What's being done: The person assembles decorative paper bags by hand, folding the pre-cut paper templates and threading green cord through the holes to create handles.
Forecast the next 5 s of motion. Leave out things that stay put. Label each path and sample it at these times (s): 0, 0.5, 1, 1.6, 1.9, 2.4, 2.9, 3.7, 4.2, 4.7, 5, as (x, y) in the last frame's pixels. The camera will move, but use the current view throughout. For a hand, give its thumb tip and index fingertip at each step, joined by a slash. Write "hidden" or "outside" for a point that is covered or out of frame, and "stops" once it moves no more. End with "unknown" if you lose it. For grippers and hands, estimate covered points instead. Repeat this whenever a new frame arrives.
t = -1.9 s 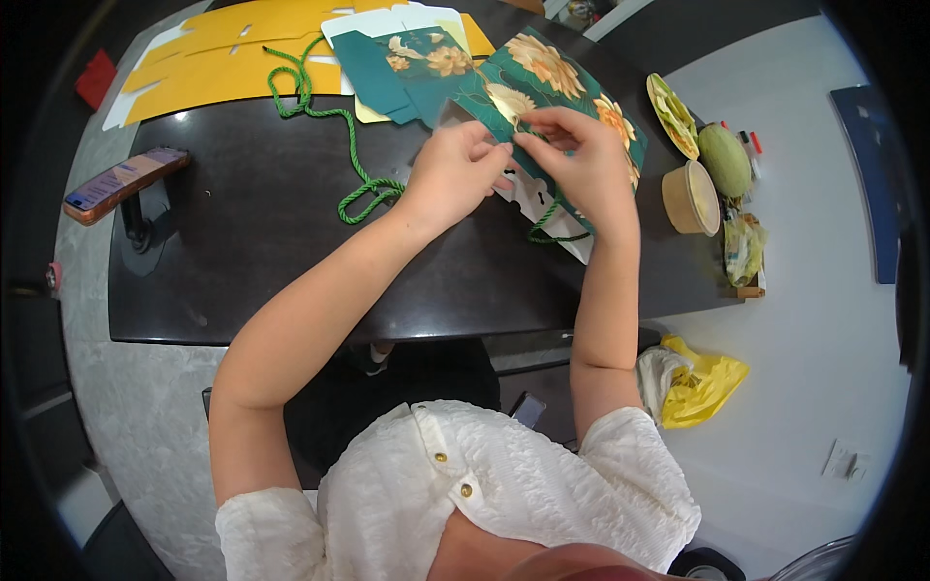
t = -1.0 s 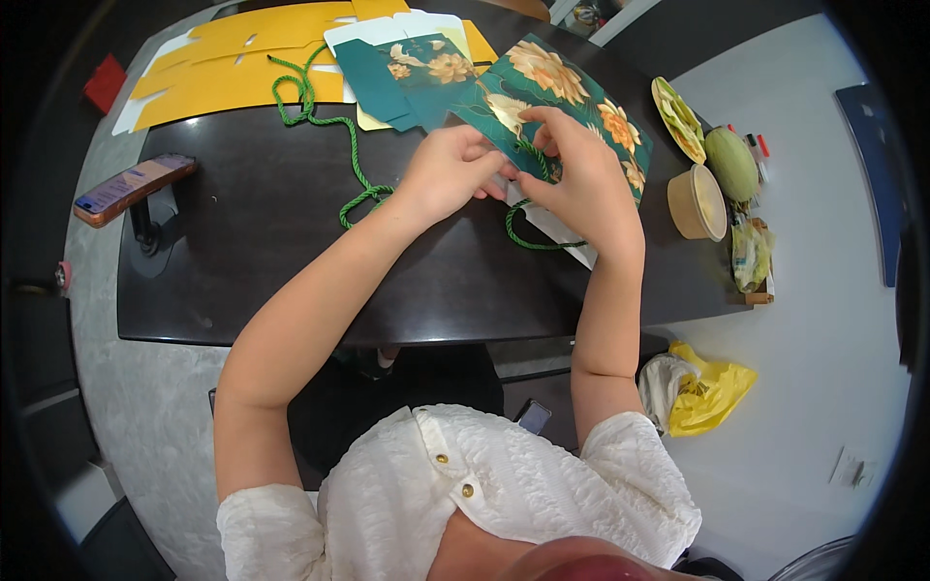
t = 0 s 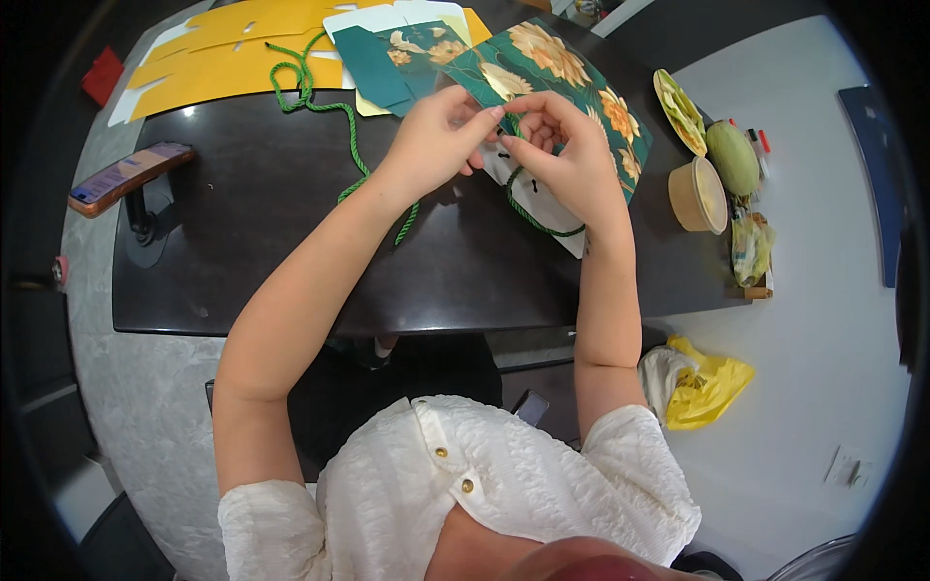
teal crane-print paper bag: (552, 116) (510, 139) (501, 142) (540, 137) (531, 139) (537, 139) (536, 138) (545, 134) (563, 116) (577, 122) (577, 122)
green twisted cord: (520, 206) (559, 119) (543, 108) (569, 123) (546, 112) (547, 109) (543, 109) (557, 110) (592, 95) (594, 105) (594, 105)
green twisted cord: (381, 206) (381, 206) (381, 206) (381, 206) (381, 206) (381, 206) (381, 206) (381, 206) (381, 206) (374, 192) (411, 175)
green twisted cord: (344, 109) (344, 109) (344, 109) (344, 109) (344, 109) (344, 109) (344, 109) (344, 109) (344, 109) (347, 143) (310, 128)
left hand: (500, 116)/(496, 117) (435, 63)/(442, 64) (420, 54)/(428, 63) (498, 84)/(469, 61) (508, 158)/(491, 166) (509, 158)/(499, 176) (508, 151)/(501, 171) (530, 171)/(532, 177) (482, 100)/(480, 77) (355, 110)/(331, 115) (289, 103)/(279, 106)
right hand: (508, 143)/(512, 117) (639, 170)/(620, 137) (641, 184)/(645, 182) (639, 142)/(627, 122) (552, 141)/(555, 141) (528, 171)/(541, 163) (535, 161)/(539, 154) (543, 189)/(566, 187) (572, 169)/(587, 165) (402, 210)/(416, 183) (455, 175)/(456, 179)

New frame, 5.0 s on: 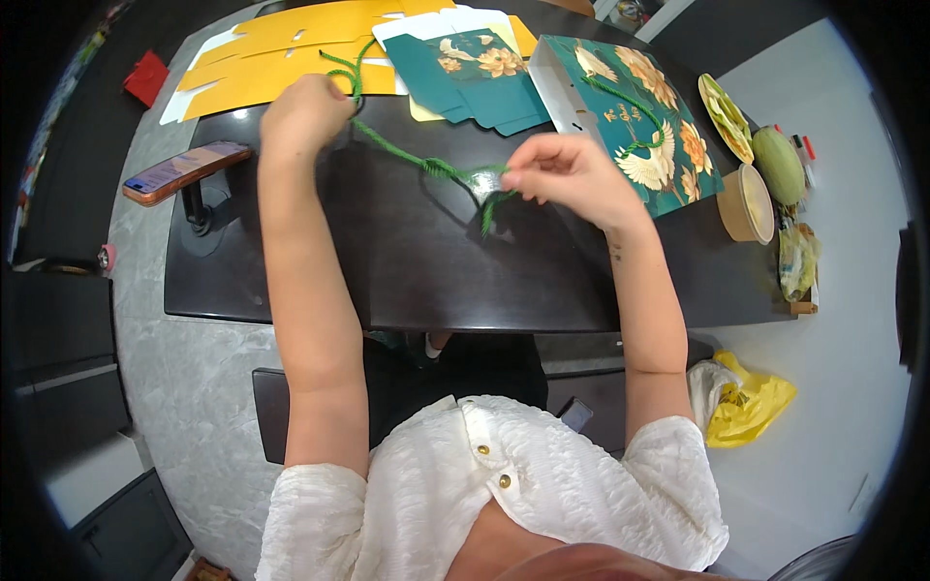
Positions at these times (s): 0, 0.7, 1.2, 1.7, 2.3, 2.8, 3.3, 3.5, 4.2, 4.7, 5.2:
teal crane-print paper bag: (628, 123) (628, 123) (628, 123) (644, 142) (640, 114) (601, 187) (568, 163) (569, 165) (571, 164) (578, 169) (583, 167)
green twisted cord: (465, 177) (569, 96) (513, 76) (775, 236) hidden hidden (622, 114) (617, 109) (562, 111) (532, 124) (548, 127)
green twisted cord: (366, 131) (393, 116) stops
left hand: (344, 107)/(335, 110) (455, 114)/(442, 129) (375, 50)/(399, 68) (589, 238)/(605, 196) outside (522, 129)/(528, 139) (530, 136)/(522, 128) (525, 124)/(513, 124) (519, 122)/(515, 135) (519, 132)/(534, 127) (526, 141)/(539, 133)
right hand: (508, 179)/(509, 183) (710, 106)/(694, 116) (662, 160)/(657, 148) (817, 226)/(819, 215) (796, 174)/(796, 154) (606, 114)/(603, 106) (613, 118)/(607, 115) (590, 113)/(590, 106) (545, 125)/(550, 117) stops

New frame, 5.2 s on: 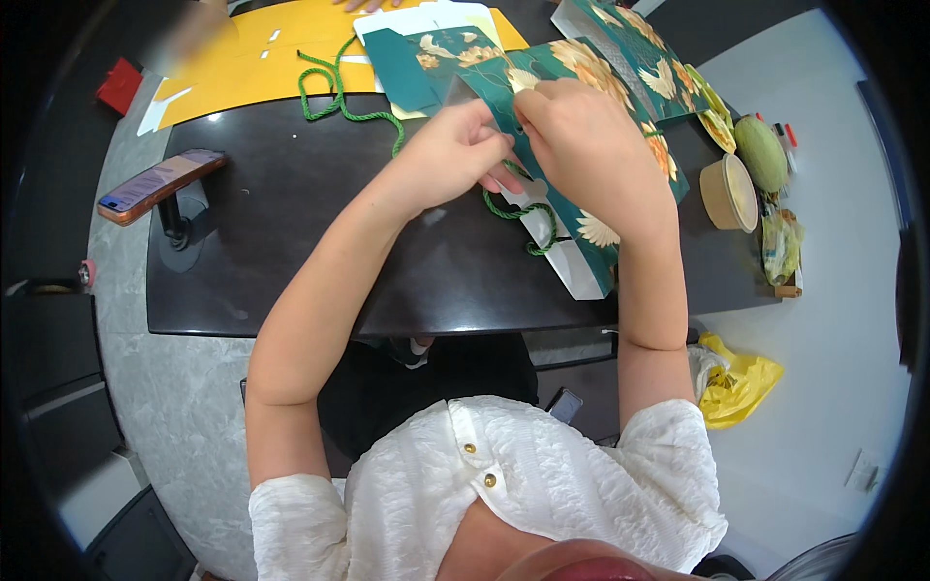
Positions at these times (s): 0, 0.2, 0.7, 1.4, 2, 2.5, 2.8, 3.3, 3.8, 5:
teal crane-print paper bag: (574, 167) (575, 169) (571, 168) (583, 166) (570, 160) (557, 149) (563, 161) (564, 164) (557, 158) (561, 156)
green twisted cord: (541, 127) (549, 128) (566, 131) (574, 145) (580, 151) (593, 160) (612, 183) (615, 186) (573, 164) (565, 157)
left hand: (515, 140)/(526, 131) (518, 142)/(527, 138) (519, 149)/(537, 139) (527, 147)/(535, 152) (523, 122)/(530, 153) (502, 105)/(506, 135) (500, 101)/(503, 129) (518, 102)/(506, 137) (546, 199)/(524, 208) (540, 193)/(522, 203)
right hand: (534, 125)/(541, 122) (536, 121)/(541, 118) (539, 137)/(540, 129) (557, 173)/(570, 143) (539, 166)/(548, 150) (669, 227)/(671, 235) (691, 282)/(692, 280) (718, 250)/(709, 237) (588, 206)/(584, 198) (556, 210)/(566, 203)

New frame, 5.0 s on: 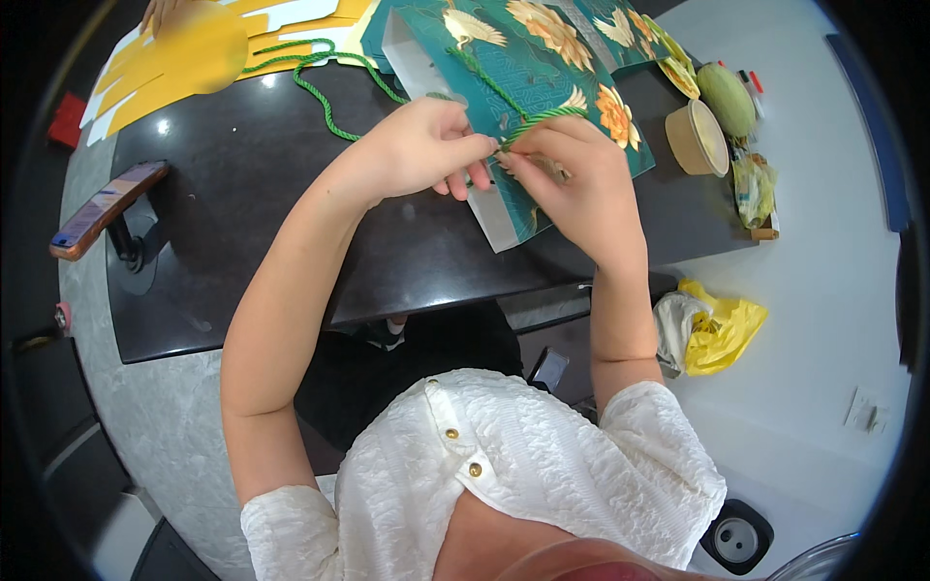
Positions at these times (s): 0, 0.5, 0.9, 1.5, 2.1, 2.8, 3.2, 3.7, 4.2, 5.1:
teal crane-print paper bag: (516, 109) (530, 101) (534, 106) (549, 119) (701, 117) (681, 182) (692, 176) (736, 173) (679, 167) (700, 188)
teal crane-print paper bag: (618, 32) (618, 32) (618, 32) (618, 32) (618, 32) (618, 32) (618, 32) (618, 32) (618, 32) outside
green twisted cord: (520, 110) (545, 89) (539, 92) (681, 166) stops
green twisted cord: (279, 58) (279, 58) (279, 58) (279, 58) (279, 58) (279, 58) (279, 58) (279, 58) (279, 58) (298, 67)
left hand: (496, 148)/(479, 161) (510, 145)/(512, 149) (525, 152)/(525, 154) (426, 48)/(436, 36) (436, 49)/(427, 13) (457, 94)/(464, 80) (455, 96)/(458, 86) (466, 102)/(465, 92) (412, 101)/(396, 89) (282, 56)/(278, 69)
right hand: (515, 165)/(526, 156) (537, 177)/(553, 153) (545, 174)/(557, 162) (624, 158)/(639, 153) (758, 143)/(755, 128) (667, 252)/(686, 233) (659, 236)/(674, 226) (790, 214)/(789, 209) (654, 233)/(678, 205) (610, 9)/outside

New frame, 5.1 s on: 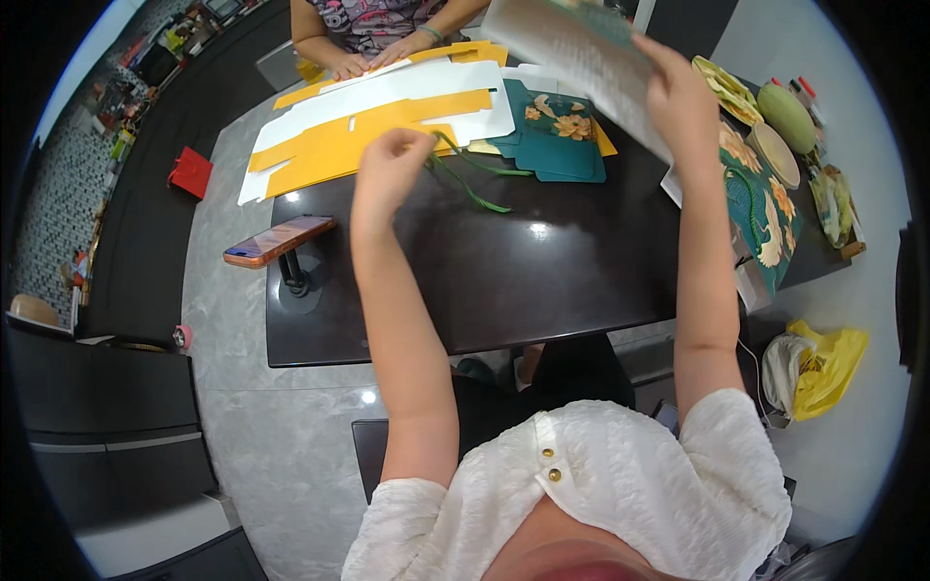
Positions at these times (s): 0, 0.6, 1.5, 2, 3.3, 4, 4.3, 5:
teal crane-print paper bag: (578, 58) (577, 145) (577, 145) (577, 145) (575, 150) (578, 138) stops
green twisted cord: (462, 171) (438, 157) (655, 250) (707, 210) (557, 147) stops
green twisted cord: (448, 154) (428, 147) (412, 183) (408, 195) (396, 194) stops
left hand: (425, 143)/(422, 153) (414, 115)/(425, 115) (309, 131)/(300, 138) (414, 159)/(393, 159) (526, 175)/(522, 195) (535, 150)/(532, 174) (539, 155)/(539, 178) (537, 161)/(537, 186)
right hand: (656, 73)/(637, 43) (478, 170)/(480, 140) (702, 210)/(687, 182) (743, 115)/(726, 92) (557, 156)/(554, 148) (553, 149)/(552, 141) (555, 150)/(556, 144) (555, 156)/(555, 149)

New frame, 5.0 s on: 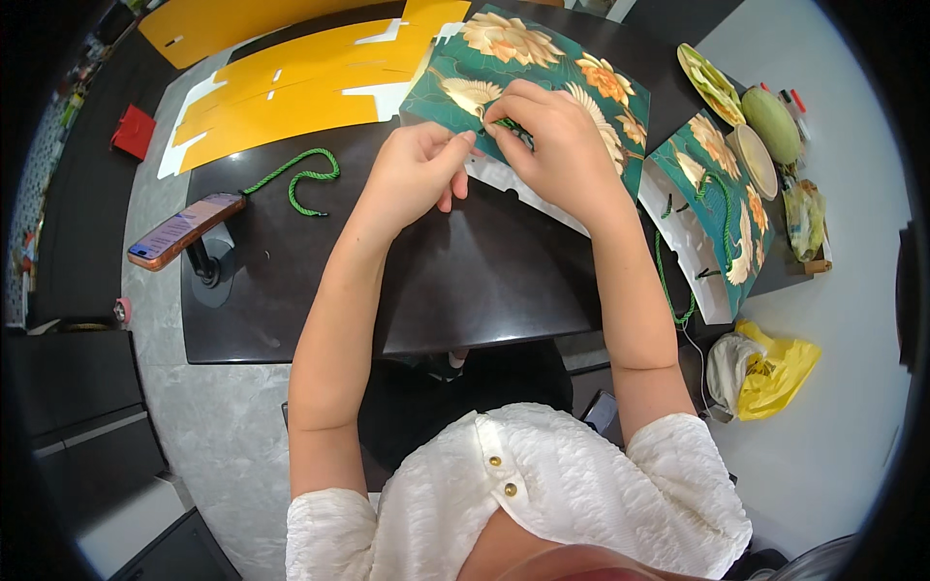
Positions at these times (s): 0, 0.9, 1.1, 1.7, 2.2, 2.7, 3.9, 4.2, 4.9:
teal crane-print paper bag: (530, 113) (533, 115) (529, 111) (533, 104) (501, 113) (490, 151) (489, 127) (486, 127) (494, 126)
green twisted cord: (509, 128) (527, 125) (513, 125) (533, 122) (533, 175) (563, 147) (488, 96) stops
left hand: (476, 136)/(473, 164) (478, 120)/(485, 151) (474, 122)/(478, 149) (485, 125)/(486, 119) (434, 99)/(438, 109) (386, 92)/(392, 113) (463, 148)/(442, 170) stops
right hand: (499, 131)/(499, 123) (498, 128)/(495, 115) (498, 136)/(496, 101) (509, 122)/(522, 111) (497, 147)/(490, 125) (683, 220)/(656, 213) (493, 149)/(498, 145) (484, 159)/(494, 151) (482, 157)/(502, 150)

